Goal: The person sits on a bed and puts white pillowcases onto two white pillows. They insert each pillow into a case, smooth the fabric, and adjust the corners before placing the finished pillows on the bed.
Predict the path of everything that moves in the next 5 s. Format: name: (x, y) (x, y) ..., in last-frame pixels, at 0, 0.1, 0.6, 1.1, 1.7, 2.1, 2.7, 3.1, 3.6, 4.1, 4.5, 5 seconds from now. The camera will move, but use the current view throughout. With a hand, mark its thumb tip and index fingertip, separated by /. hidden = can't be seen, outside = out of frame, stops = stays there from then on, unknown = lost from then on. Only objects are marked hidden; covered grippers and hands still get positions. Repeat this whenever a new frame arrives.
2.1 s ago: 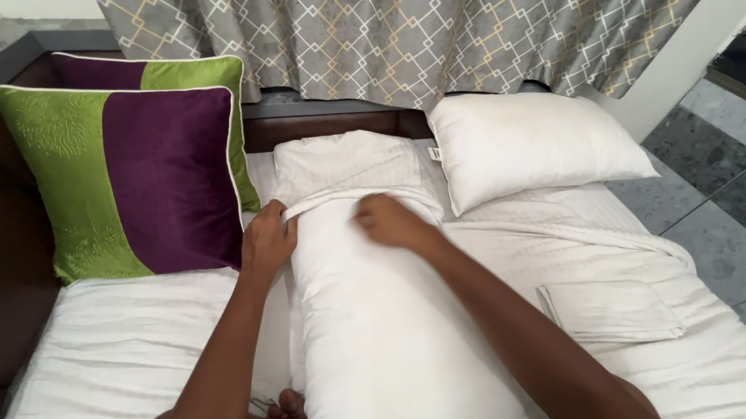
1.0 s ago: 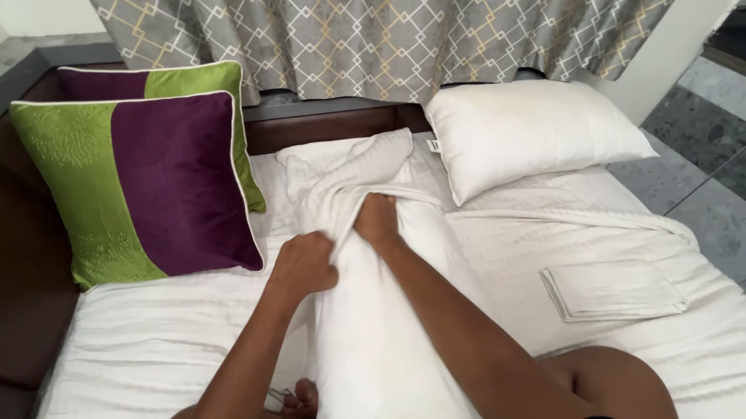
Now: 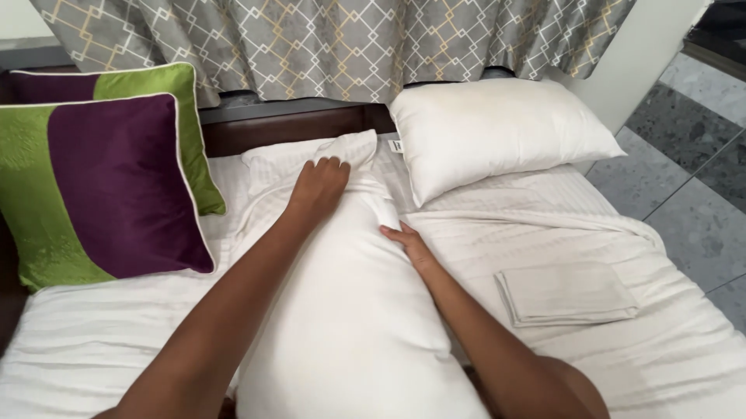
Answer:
white pillow: (344, 308) (348, 307) (345, 315) (333, 318) (326, 332) (328, 329) (341, 323) (347, 323) (336, 316) (320, 296) (327, 308) (328, 286)
white striped pillowcase: (303, 169) (298, 169) (315, 193) (314, 200) (305, 197) (295, 198) (288, 216) (301, 222) (284, 220) (297, 229) (312, 220) (320, 193)
left hand: (331, 182)/(339, 174) (340, 179)/(343, 178) (370, 235)/(379, 217) (231, 258)/(215, 250) (246, 264)/(242, 253) (243, 270)/(244, 248) (256, 318)/(255, 313) (253, 306)/(252, 293) (355, 221)/(363, 214) (393, 304)/(390, 277) (270, 285)/(262, 245) (231, 282)/(239, 260)
right hand: (383, 228)/(381, 219) (377, 226)/(374, 214) (380, 230)/(380, 218) (381, 233)/(382, 224) (262, 272)/(286, 235) (289, 239)/(292, 230) (314, 243)/(317, 225) (389, 247)/(397, 240) (375, 255)/(378, 233) (374, 257)/(370, 258) (378, 247)/(375, 239) (403, 227)/(406, 217)

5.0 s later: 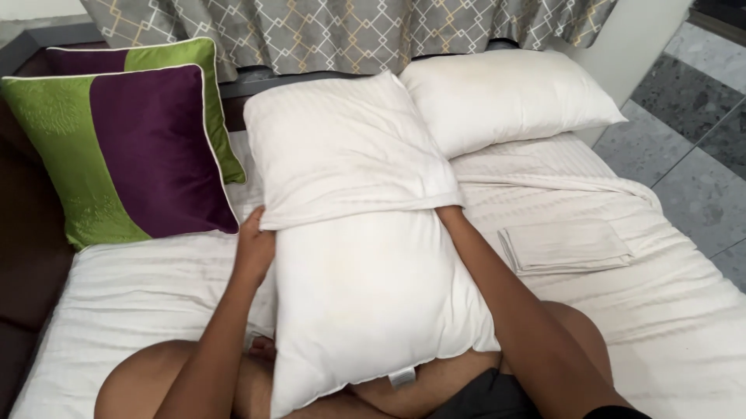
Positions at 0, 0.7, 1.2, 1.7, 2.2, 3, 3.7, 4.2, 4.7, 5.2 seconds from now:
white pillow: (356, 239) (362, 259) (377, 230) (372, 253) (371, 243) (342, 242) (364, 231) (359, 202) (368, 211) (371, 189)
white striped pillowcase: (347, 151) (350, 171) (343, 178) (347, 188) (347, 185) (339, 219) (356, 196) (355, 166) (363, 186) (357, 170)
left hand: (275, 225)/(280, 207) (298, 236)/(308, 226) (319, 281)/(317, 282) (344, 279)/(349, 238) (347, 256)/(341, 238) (457, 295)/(454, 273) (302, 252)/(295, 249) (295, 236)/(294, 216) (300, 237)/(302, 231) (314, 255)/(314, 225)
right hand: (423, 188)/(425, 180) (305, 231)/(330, 205) (333, 206)/(338, 198) (385, 220)/(392, 200) (430, 214)/(437, 216) (385, 261)/(390, 235) (429, 213)/(431, 192) (427, 210)/(429, 196) (344, 292)/(313, 254) (341, 248)/(328, 222)

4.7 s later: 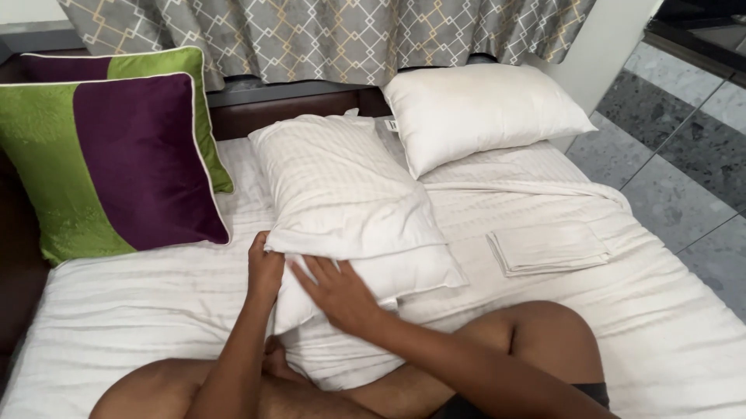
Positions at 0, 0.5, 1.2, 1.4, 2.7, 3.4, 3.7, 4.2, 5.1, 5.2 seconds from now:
white pillow: (350, 215) (348, 194) (328, 189) (343, 198) (358, 201) (353, 194) (349, 206) (347, 212) (341, 216) (343, 216)
white striped pillowcase: (344, 192) (334, 176) (329, 189) (344, 200) (358, 201) (353, 200) (349, 212) (347, 215) (344, 222) (344, 221)
left hand: (282, 243)/(284, 237) (297, 260)/(297, 230) (262, 271)/(253, 253) (292, 277)/(308, 230) (395, 279)/(409, 267) (358, 296)/(352, 292) (254, 236)/(265, 237) (280, 261)/(287, 282) (293, 264)/(284, 266) (281, 258)/(273, 260)
right hand: (327, 295)/(295, 258) (323, 252)/(310, 227) (357, 266)/(356, 227) (389, 268)/(407, 225) (380, 257)/(382, 227) (407, 241)/(397, 228) (426, 228)/(410, 222) (424, 277)/(424, 280) (373, 249)/(376, 242) (376, 246)/(376, 244)

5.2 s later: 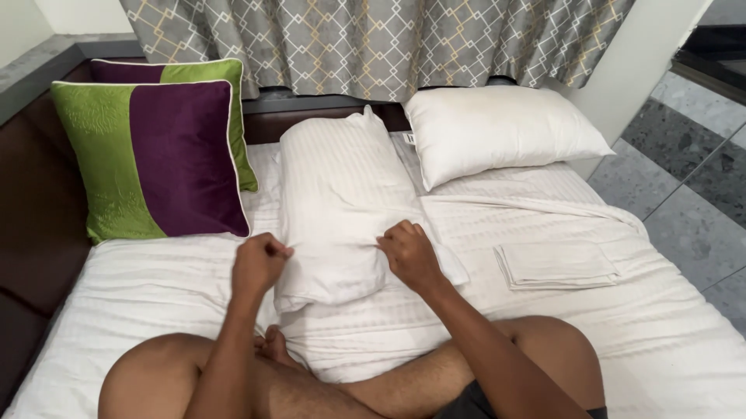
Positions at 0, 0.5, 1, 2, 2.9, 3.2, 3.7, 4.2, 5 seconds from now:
white pillow: (346, 207) (351, 209) (343, 189) (326, 126) (333, 125) stops
white striped pillowcase: (347, 212) (353, 215) (345, 199) (318, 127) (328, 125) stops
white pillow: (504, 130) (504, 130) (504, 130) (504, 130) (506, 122) (507, 114) (521, 119) (387, 135) (342, 208)
white pillowcase: (557, 265) (557, 265) (557, 265) (557, 265) (557, 265) (557, 265) (557, 265) (557, 265) (542, 274)
left hand: (291, 250)/(283, 252) (285, 262)/(275, 271) (303, 212)/(281, 196) (268, 194)/(289, 193) (435, 167)/(420, 174) (454, 153)/(436, 162) (464, 168)/(464, 153) (287, 210)/(284, 183) (345, 250)/(363, 236)
right hand: (379, 246)/(379, 243) (400, 226)/(395, 225) (401, 195)/(408, 159) (311, 130)/(314, 112) (509, 151)/(536, 164) (515, 136)/(515, 160) (599, 193)/(565, 184) (545, 196)/(519, 179) (553, 253)/(568, 251)

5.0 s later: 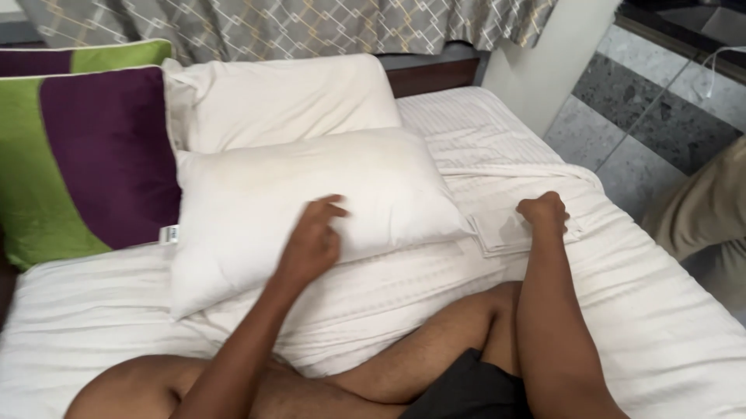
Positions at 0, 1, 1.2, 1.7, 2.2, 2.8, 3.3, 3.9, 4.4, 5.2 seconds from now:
white pillowcase: (519, 228) (538, 209) (528, 179) (331, 171) (322, 169) (328, 163) (329, 168) (320, 161) (321, 167) (324, 156)
left hand: (325, 234)/(342, 216) (492, 231)/(499, 216) (495, 181)/(489, 169) (272, 174)/(259, 163) (263, 192)/(280, 172) (304, 184)/(311, 161) (296, 169)/(285, 161) (269, 155)/(256, 137) (291, 195)/(265, 212) (315, 181)/(310, 178)
right hand: (525, 204)/(538, 201) (545, 199)/(551, 200) (542, 164)/(541, 157) (374, 155)/(375, 152) (401, 178)/(357, 157) (383, 177)/(366, 168) (379, 139)/(374, 152) (384, 144)/(382, 136) (327, 204)/(328, 179) (328, 233)/(321, 161)

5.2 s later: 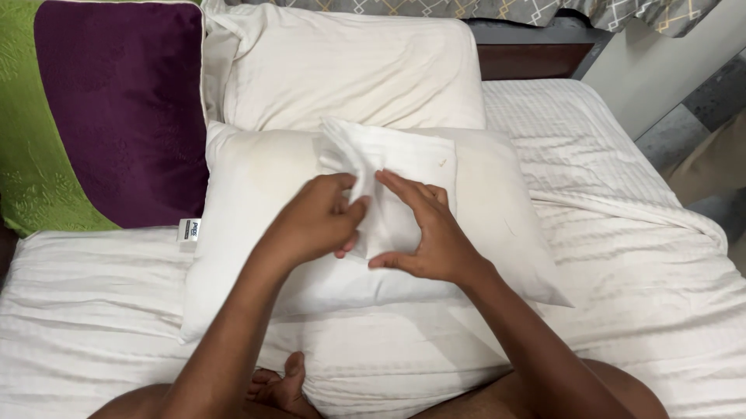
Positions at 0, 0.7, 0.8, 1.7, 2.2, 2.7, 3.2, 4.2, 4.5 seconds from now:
white pillowcase: (390, 186) (437, 194) (440, 203) (405, 195) (403, 193) (336, 186) (351, 195) (350, 184) (348, 187)
left hand: (368, 205)/(361, 193) (328, 180)/(305, 165) (333, 179)/(310, 165) (310, 169)/(311, 162) (413, 223)/(394, 212) (133, 138)/(153, 127) (214, 182)/(154, 186) (250, 157)/(274, 140) (284, 159)/(286, 126)
right hand: (370, 270)/(381, 176) (559, 175)/(553, 178) (565, 199)/(560, 206) (538, 164)/(548, 155) (411, 221)/(409, 202) (409, 218)/(401, 181) (501, 181)/(538, 192) (491, 158)/(489, 143) (492, 162)/(492, 157)

